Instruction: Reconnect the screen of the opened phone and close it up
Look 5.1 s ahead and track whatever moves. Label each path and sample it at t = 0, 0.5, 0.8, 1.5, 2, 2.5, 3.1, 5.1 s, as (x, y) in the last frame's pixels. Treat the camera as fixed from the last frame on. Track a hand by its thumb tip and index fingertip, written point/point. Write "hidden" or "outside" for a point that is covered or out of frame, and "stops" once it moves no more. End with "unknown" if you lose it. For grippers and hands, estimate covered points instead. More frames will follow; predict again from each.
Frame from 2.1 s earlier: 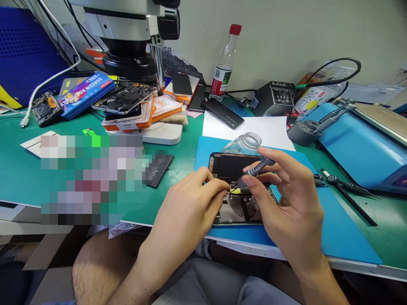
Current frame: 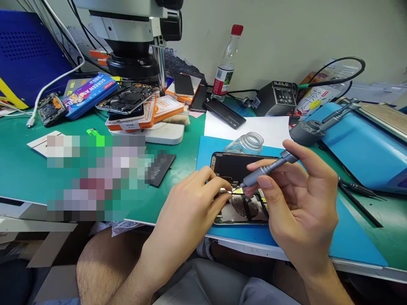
gray precision screwdriver: (266, 170) (266, 172) (268, 172) (256, 172) (253, 174) (254, 176) (255, 175) (264, 172)
left hand: (226, 192)/(229, 191) (227, 191)/(229, 192) (226, 190)/(230, 191) (223, 189)/(229, 189) (223, 189)/(229, 190) (223, 189)/(229, 189) (223, 189)/(229, 190) (217, 269)/(216, 259)
right hand: (256, 181)/(286, 143) (256, 182)/(288, 141) (259, 181)/(295, 141) (248, 185)/(273, 145) (250, 182)/(270, 148) (255, 182)/(277, 151) (254, 182)/(274, 151) (262, 183)/(267, 151)

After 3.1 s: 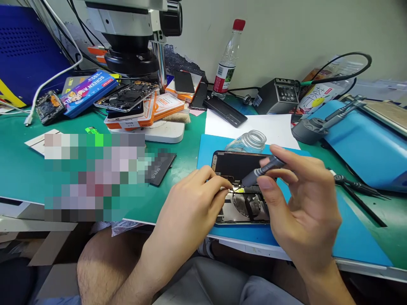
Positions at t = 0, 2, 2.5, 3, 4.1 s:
gray precision screwdriver: (258, 174) (268, 171) (263, 176) (285, 170) (284, 170)
left hand: (225, 188)/(231, 189) (218, 267)/(217, 258) (230, 267)/(230, 256) outside (239, 193)/(244, 196)
right hand: (257, 181)/(279, 149) (265, 182)/(271, 149) (271, 182)/(274, 148) (275, 172)/(295, 138) (277, 172)/(302, 139)

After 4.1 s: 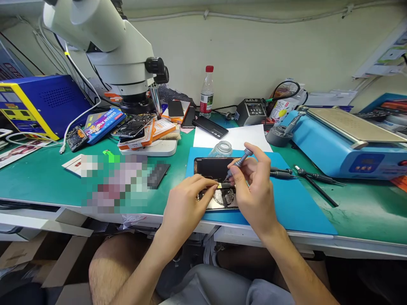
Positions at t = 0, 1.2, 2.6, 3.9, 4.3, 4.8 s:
gray precision screwdriver: (237, 165) (226, 166) (253, 165) (245, 164) (254, 166) (263, 164)
left hand: (214, 186)/(218, 189) (209, 185)/(213, 184) (214, 183)/(218, 183) (219, 180)/(222, 179) (225, 185)/(229, 183) (226, 186)/(228, 189)
right hand: (233, 167)/(244, 144) (234, 173)/(226, 149) (250, 166)/(258, 144) (238, 173)/(246, 148) (249, 169)/(259, 147) (254, 166)/(268, 146)

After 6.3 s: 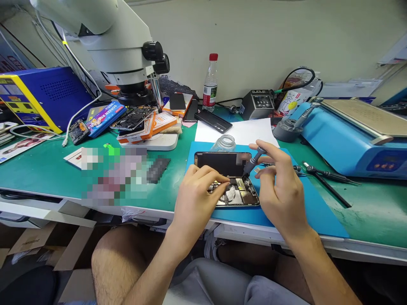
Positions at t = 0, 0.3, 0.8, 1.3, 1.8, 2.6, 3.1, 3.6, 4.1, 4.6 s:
gray precision screwdriver: (252, 164) (266, 159) (267, 162) (259, 163) (259, 164) (257, 166) (266, 164) (261, 167) (256, 168) (253, 170)
right hand: (261, 167)/(256, 142) (256, 162)/(273, 138) (256, 167)/(272, 142) (252, 168)/(260, 145) (253, 168)/(261, 145) (259, 171)/(256, 145) (255, 167)/(270, 143) (251, 171)/(264, 146) (247, 172)/(255, 148) (240, 175)/(250, 152)

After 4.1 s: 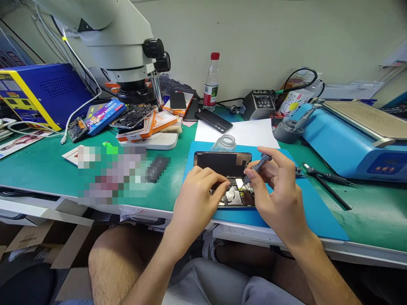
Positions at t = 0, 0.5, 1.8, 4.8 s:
right hand: (247, 173)/(256, 148) (240, 175)/(251, 153) (245, 175)/(255, 150) (255, 175)/(255, 149)

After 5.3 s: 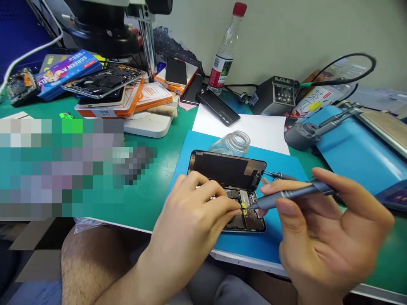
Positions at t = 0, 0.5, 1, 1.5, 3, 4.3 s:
gray precision screwdriver: (289, 196) (354, 198) (338, 202) (335, 205) (336, 209) (333, 208)
left hand: (235, 203)/(239, 209) (234, 205)/(240, 213) (203, 136)/(202, 138) (200, 137)/(204, 140) (224, 171)/(220, 175) (200, 120)/(201, 123)
right hand: (270, 198)/(325, 168) (347, 193)/outside (364, 193)/(348, 171) (361, 198)/(340, 171) (353, 200)/(339, 174) (353, 198)/(339, 172)

